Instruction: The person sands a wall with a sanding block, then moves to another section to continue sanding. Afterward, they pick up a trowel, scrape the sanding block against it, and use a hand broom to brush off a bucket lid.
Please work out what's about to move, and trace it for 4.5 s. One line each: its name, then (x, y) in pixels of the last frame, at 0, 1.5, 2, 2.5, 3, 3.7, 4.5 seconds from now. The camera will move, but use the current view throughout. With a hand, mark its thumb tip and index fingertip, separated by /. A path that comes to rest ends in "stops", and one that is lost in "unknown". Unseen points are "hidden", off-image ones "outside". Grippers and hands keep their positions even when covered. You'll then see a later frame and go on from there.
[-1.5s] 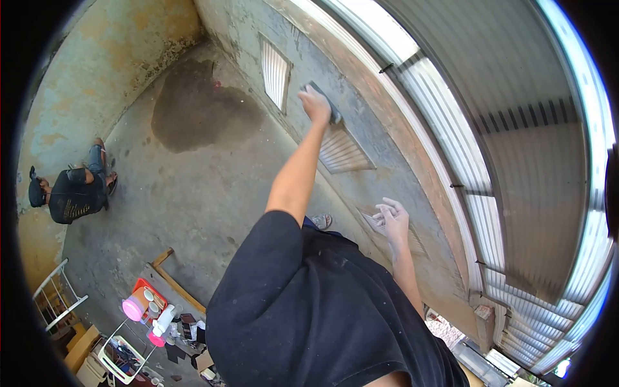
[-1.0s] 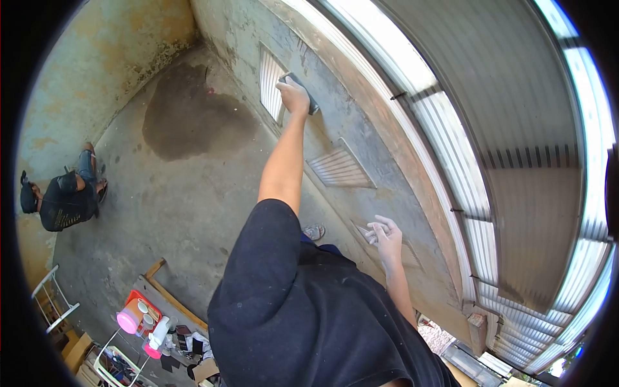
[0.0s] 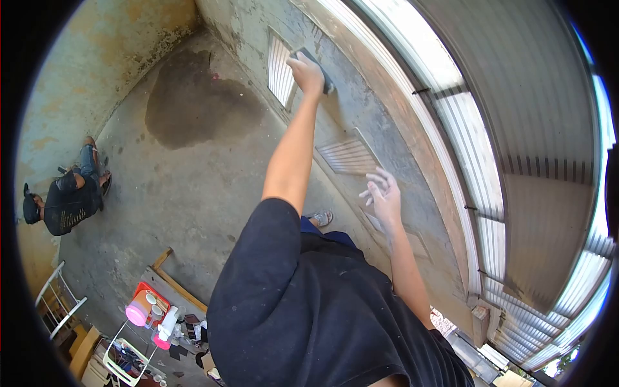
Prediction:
dark gray sanding block: (315, 71) (333, 89) (347, 118) (366, 132) (383, 166) (426, 220) (446, 275)
left hand: (301, 52)/(298, 59) (318, 67)/(313, 70) (335, 99)/(331, 104) (355, 110)/(345, 111) (375, 147)/(364, 143) (415, 208)/(408, 210) (441, 218)/(427, 217)
right hand: (370, 183)/(375, 171) (373, 204)/(374, 195) (374, 208)/(375, 199) (382, 216)/(382, 208) (378, 223)/(378, 215) (434, 228)/(428, 229) (454, 283)/(448, 282)

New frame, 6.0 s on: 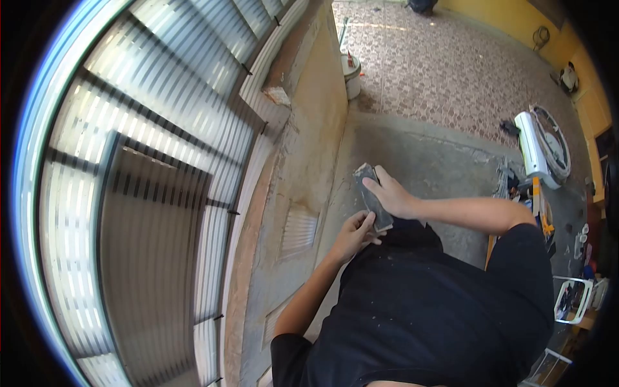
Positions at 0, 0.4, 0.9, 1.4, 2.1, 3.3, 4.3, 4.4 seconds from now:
dark gray sanding block: (373, 198) (381, 158) (398, 116) (385, 91) (311, 88) (312, 97) (318, 51) (319, 55)
left hand: (372, 214)/(377, 222) (383, 176)/(386, 181) (404, 130)/(406, 136) (374, 95)/(369, 98) (287, 43)/(286, 43) (280, 47)/(282, 46) stops
right hand: (367, 179)/(373, 180) (382, 142)/(381, 139) (402, 108)/(398, 101) (386, 86)/(391, 75) (311, 84)/(319, 75) (312, 94)/(317, 88) (321, 46)/(330, 35) (320, 52)/(326, 43)

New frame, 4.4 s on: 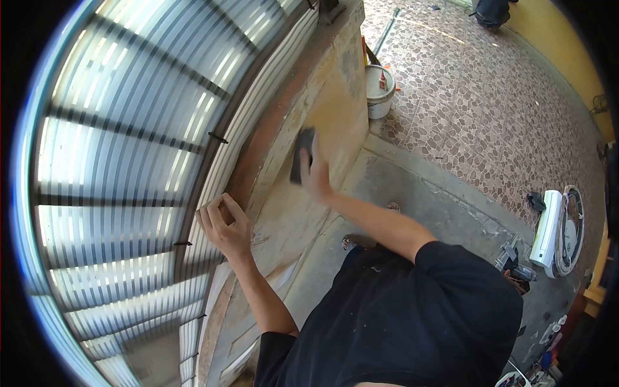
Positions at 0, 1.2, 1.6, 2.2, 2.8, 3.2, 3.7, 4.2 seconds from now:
dark gray sanding block: (302, 156) (382, 197) (394, 251) (399, 285) (413, 269) (437, 240) (446, 223) (441, 224)
left hand: (223, 198)/(224, 199) (308, 205)/(305, 212) (397, 252)/(398, 252) (404, 289)/(402, 282) (414, 273)/(400, 257) (448, 242)/(431, 228) (460, 225)/(432, 219) (448, 233)/(448, 235)
right hand: (304, 151)/(319, 131) (379, 185)/(371, 189) (390, 243)/(389, 235) (398, 275)/(394, 274) (414, 266)/(411, 255) (436, 234)/(433, 227) (443, 216)/(441, 208) (439, 213)/(436, 208)

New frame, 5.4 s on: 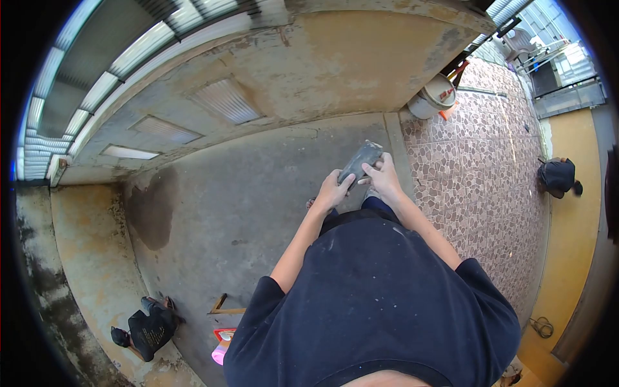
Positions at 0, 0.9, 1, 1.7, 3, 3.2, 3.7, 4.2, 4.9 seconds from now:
dark gray sanding block: (359, 164) (331, 169) (335, 169) (417, 176) (486, 139) (482, 130) (482, 118) (490, 110) (505, 123)
left hand: (354, 176)/(349, 178) (316, 175)/(315, 177) (318, 174)/(318, 174) (403, 170)/(403, 169) (474, 129)/(469, 129) (471, 120)/(467, 122) (468, 107)/(471, 117) (480, 107)/(481, 116) (498, 122)/(496, 127)
right hand: (365, 164)/(372, 155) (345, 161)/(343, 163) (350, 163)/(348, 164) (432, 179)/(426, 177) (495, 138)/(490, 138) (491, 128)/(486, 129) (489, 115)/(484, 116) (497, 105)/(493, 108) (511, 117)/(507, 119)

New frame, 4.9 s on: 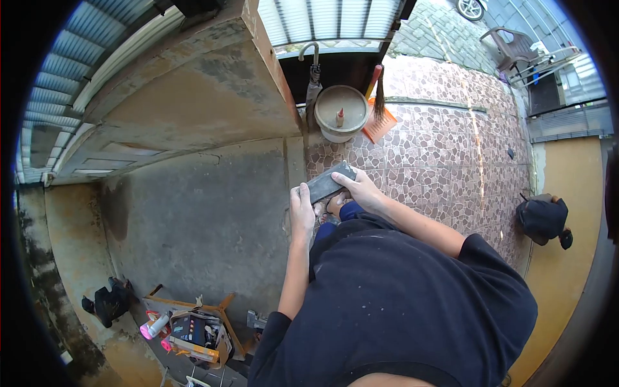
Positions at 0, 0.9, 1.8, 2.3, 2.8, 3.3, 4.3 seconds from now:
dark gray sanding block: (327, 183) (436, 166) (474, 97) (450, 72) (452, 38) (445, 16) outside
black metal gate with wood panels: (329, 21) (329, 21) (329, 21) (329, 21) (329, 21) (329, 21) (210, 16)
left hand: (301, 183)/(308, 188) (415, 167)/(417, 173) (481, 113)/(472, 123) (438, 56)/(432, 65) outside outside/(412, 2) (386, 30)/(386, 35)
right hand: (335, 174)/(331, 177) (447, 161)/(441, 157) (478, 87)/(470, 91) (448, 62)/(443, 71) (449, 30)/(447, 38) (440, 9)/(441, 15) outside

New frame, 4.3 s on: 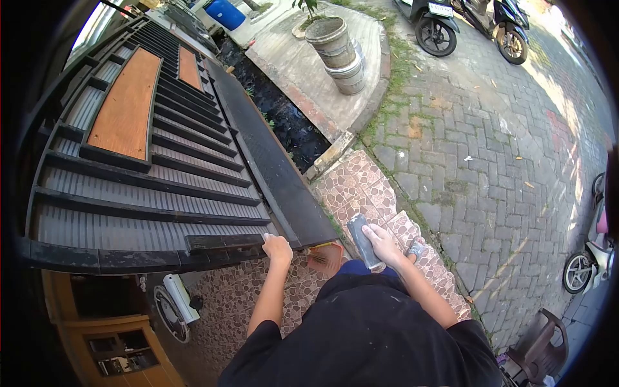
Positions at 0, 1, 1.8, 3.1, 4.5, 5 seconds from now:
dark gray sanding block: (365, 242) (371, 242) (369, 227) (380, 218) (362, 222) (364, 259)
black metal gate with wood panels: (160, 145) (157, 163) (156, 168) (168, 149) (166, 187) (166, 187)
left hand: (282, 241)/(279, 244) (278, 239)/(277, 242) (284, 246)/(284, 248) (290, 255)/(287, 261) (342, 227)/(355, 231) (367, 267)/(363, 262)
right hand: (364, 228)/(364, 237) (368, 228)/(367, 237) (368, 213)/(366, 223) (379, 203)/(374, 209) (360, 207)/(360, 216) (362, 243)/(362, 240)

